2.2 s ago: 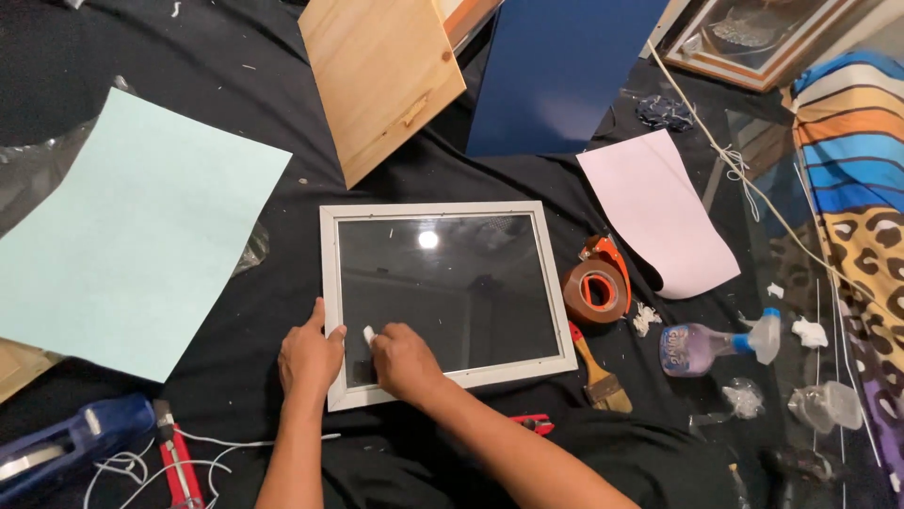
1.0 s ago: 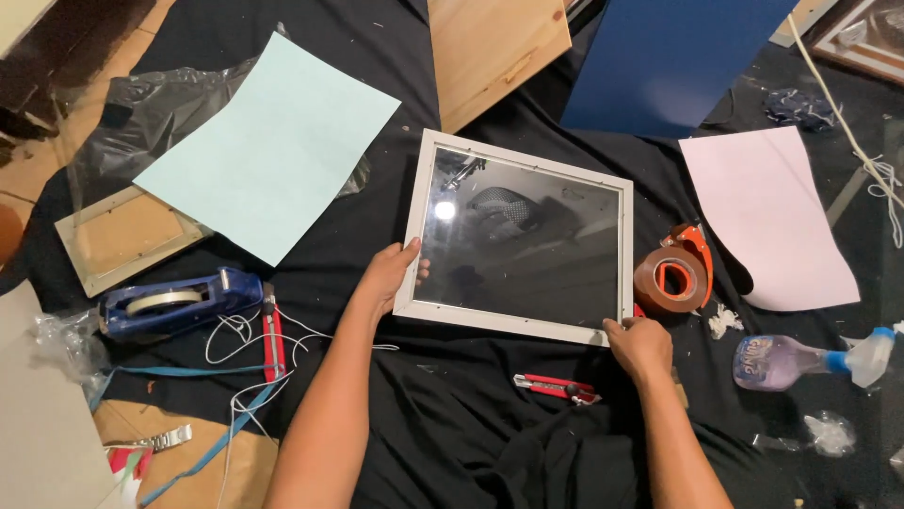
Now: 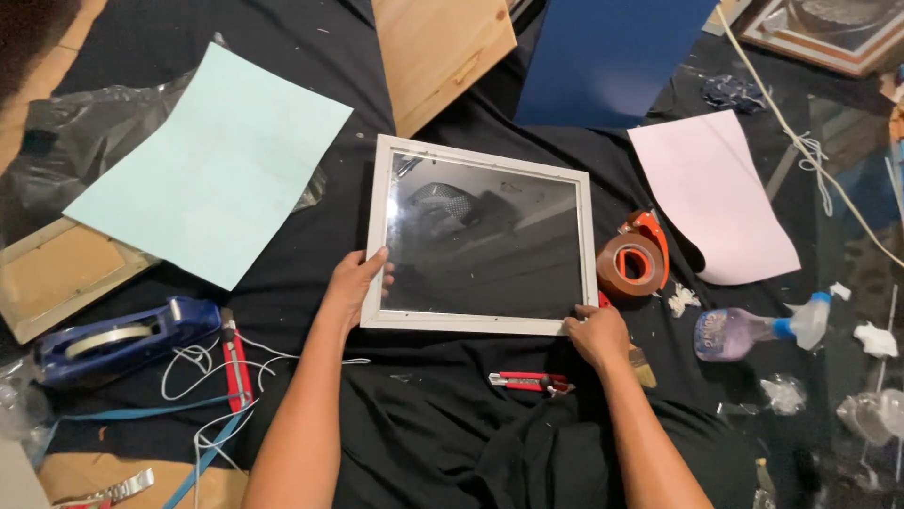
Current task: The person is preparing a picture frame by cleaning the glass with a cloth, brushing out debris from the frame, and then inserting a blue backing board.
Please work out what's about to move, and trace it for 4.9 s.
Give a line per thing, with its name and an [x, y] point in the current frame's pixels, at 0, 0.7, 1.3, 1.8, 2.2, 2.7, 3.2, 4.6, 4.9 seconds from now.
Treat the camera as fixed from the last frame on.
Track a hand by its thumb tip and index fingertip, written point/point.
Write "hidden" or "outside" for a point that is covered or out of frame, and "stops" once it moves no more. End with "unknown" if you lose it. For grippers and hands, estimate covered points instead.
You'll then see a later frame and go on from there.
clear glass pane: [482, 236] [481, 239] [479, 244] [483, 236] [480, 237] [481, 225] [272, 149] [233, 154] [233, 154]
red-tipped wooden paintbrush: [637, 361] [637, 361] [637, 361] [637, 361] [637, 361] [637, 361] [637, 361] hidden [609, 316]
left hand: [389, 249]/[381, 255] [381, 252]/[376, 247] [395, 253]/[383, 245] [390, 246]/[378, 234] [371, 246]/[359, 234] [337, 256]/[346, 242] [162, 262]/[164, 247] [235, 203]/[241, 206] [364, 274]/[329, 262]
right hand: [573, 322]/[579, 313] [571, 324]/[579, 314] [578, 325]/[580, 313] [587, 326]/[584, 318] [611, 281]/[604, 299] [614, 258]/[599, 270] [590, 226]/[582, 221] [599, 311]/[594, 310] [615, 342]/[623, 340]

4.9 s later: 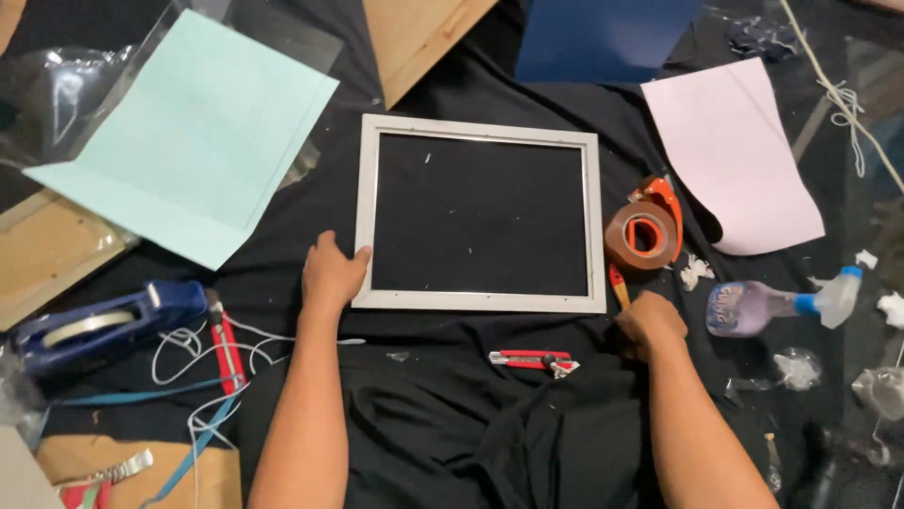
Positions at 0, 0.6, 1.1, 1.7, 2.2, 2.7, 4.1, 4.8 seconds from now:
white picture frame: [480, 215] [464, 204] [459, 203] [462, 194] [461, 194] [468, 204] [464, 196] [459, 201]
red-tipped wooden paintbrush: [621, 294] [355, 250] [358, 246] [371, 133] [344, 112] [545, 115] [376, 238] [353, 199]
left hand: [365, 251]/[329, 237] [351, 240]/[351, 237] [349, 239]/[353, 239] [352, 235]/[361, 234] [367, 229]/[358, 229] [370, 231]/[359, 235] [369, 227]/[356, 229] [357, 219]/[354, 241]
right hand: [627, 322]/[635, 319] [377, 253]/[376, 242] [379, 248]/[380, 241] [394, 135]/[391, 131] [379, 137]/[363, 125] [560, 130]/[550, 117] [384, 235]/[404, 251] [379, 208]/[377, 201]

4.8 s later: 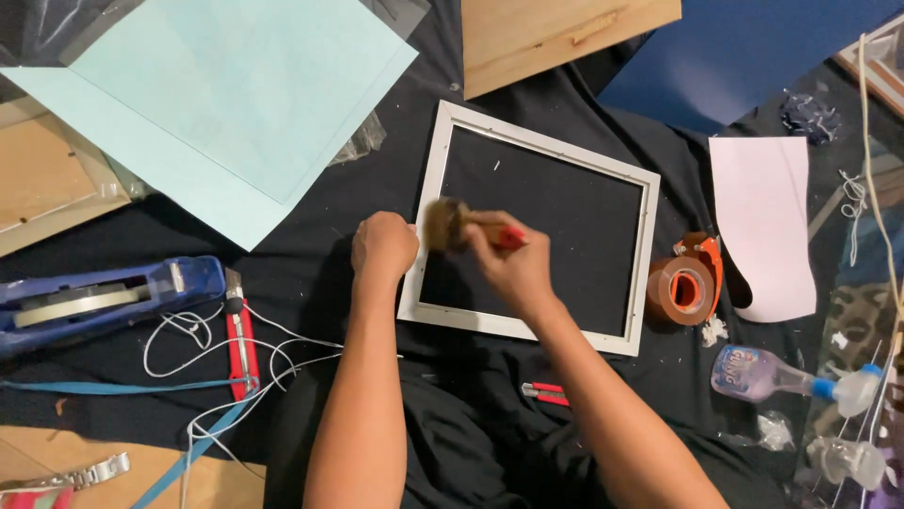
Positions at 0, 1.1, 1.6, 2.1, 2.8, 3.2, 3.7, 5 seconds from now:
white picture frame: [533, 229] [532, 227] [522, 244] [515, 236] [548, 262] [529, 253] [530, 239] [510, 248]
red-tipped wooden paintbrush: [469, 228] [556, 148] [645, 287] [630, 336] [628, 350] [514, 348] [433, 313] [645, 271]
left hand: [409, 219]/[395, 241] [429, 229]/[398, 239] [419, 234]/[383, 253] [421, 246]/[382, 231] [446, 267]/[432, 266] [354, 239]/[393, 252] [333, 197]/[408, 237] [411, 225]/[387, 240]
right hand: [468, 230]/[465, 219] [567, 141]/[569, 134] [661, 278]/[660, 298] [667, 351]/[661, 339] [660, 368]/[655, 370] [548, 379]/[540, 371] [451, 338]/[440, 320] [670, 265]/[662, 270]

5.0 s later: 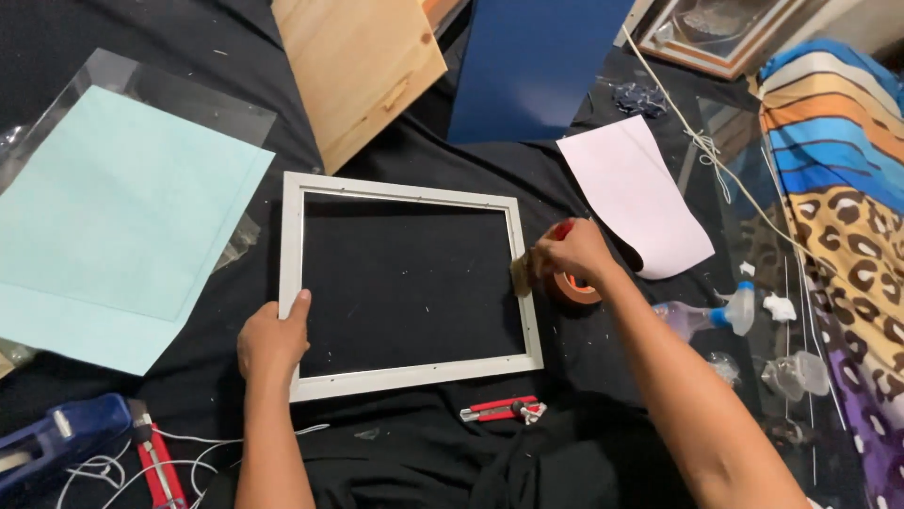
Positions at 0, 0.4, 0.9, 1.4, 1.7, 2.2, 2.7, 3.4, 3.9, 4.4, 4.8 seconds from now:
white picture frame: [410, 286] [394, 289] [408, 278] [416, 282] [417, 287] [417, 298] [414, 314] stops
red-tipped wooden paintbrush: [537, 260] [542, 293] [498, 338] [336, 331] [339, 228] [551, 205] [550, 238] stops
blue backing board: [534, 65] [534, 65] [534, 65] [534, 65] [534, 65] [534, 65] [534, 65] [556, 25] [558, 13] [558, 7] [559, 4]
left hand: [299, 298]/[289, 319] [286, 307]/[272, 325] [268, 300]/[269, 319] [248, 281]/[270, 322] [274, 279]/[273, 319] [309, 294]/[288, 322] [301, 289]/[287, 337] [272, 272]/[273, 318] [270, 274]/[268, 319] [266, 272]/[267, 319] [263, 271]/[270, 321]
right hand: [535, 248]/[533, 255] [546, 300]/[541, 290] [489, 335]/[490, 332] [332, 321]/[324, 320] [333, 224]/[334, 214] [550, 224]/[543, 203] [555, 227]/[559, 177] outside outside outside outside

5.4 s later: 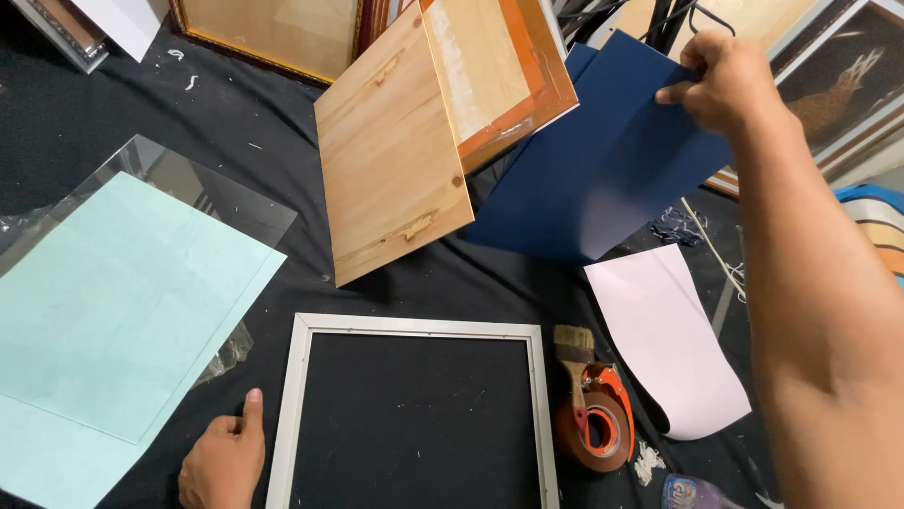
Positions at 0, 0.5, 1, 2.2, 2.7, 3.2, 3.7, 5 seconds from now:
blue backing board: [610, 150] [621, 150] [642, 159] [669, 329] [440, 430] [424, 460] [395, 477] [414, 437]
left hand: [252, 392]/[247, 442] [251, 391]/[247, 441] [255, 389]/[250, 437] [285, 451]/[326, 414] [284, 460]/[293, 444] [277, 479]/[275, 471] [283, 475]/[276, 469] [266, 467]/[260, 449]
right hand: [667, 98]/[684, 73] [684, 95]/[683, 72] [732, 103]/[732, 72] [768, 367]/[777, 366] [547, 474]/[545, 442] [520, 464]/[528, 424] [517, 454]/[535, 418] [527, 436]/[533, 431]

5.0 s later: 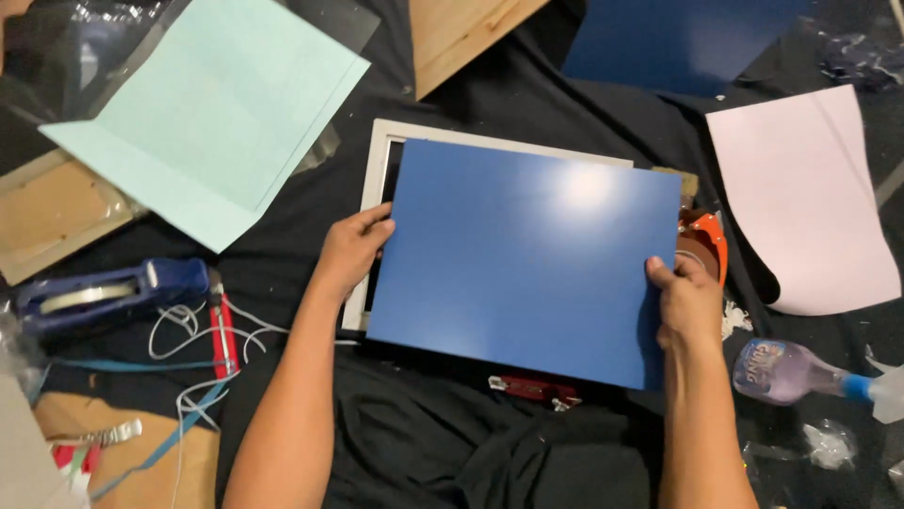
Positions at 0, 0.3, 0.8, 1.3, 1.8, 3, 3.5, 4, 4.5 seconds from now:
blue backing board: [525, 262] [534, 257] [528, 245] [531, 244] [553, 245] [552, 252] [553, 254] [544, 245] [502, 276]
left hand: [394, 225]/[390, 214] [398, 226]/[397, 215] [394, 229]/[396, 212] [394, 225]/[398, 211] [407, 227]/[409, 208] [412, 230]/[414, 210] [417, 234]/[416, 213] [386, 213]/[392, 197] [379, 230]/[377, 244]
right hand: [653, 261]/[660, 259] [656, 252]/[664, 248] [649, 243]/[650, 243] [650, 244]/[651, 241] [673, 247]/[678, 239] [672, 252]/[678, 243] [673, 252]/[680, 244] [673, 253]/[684, 243] [624, 263]/[633, 253]

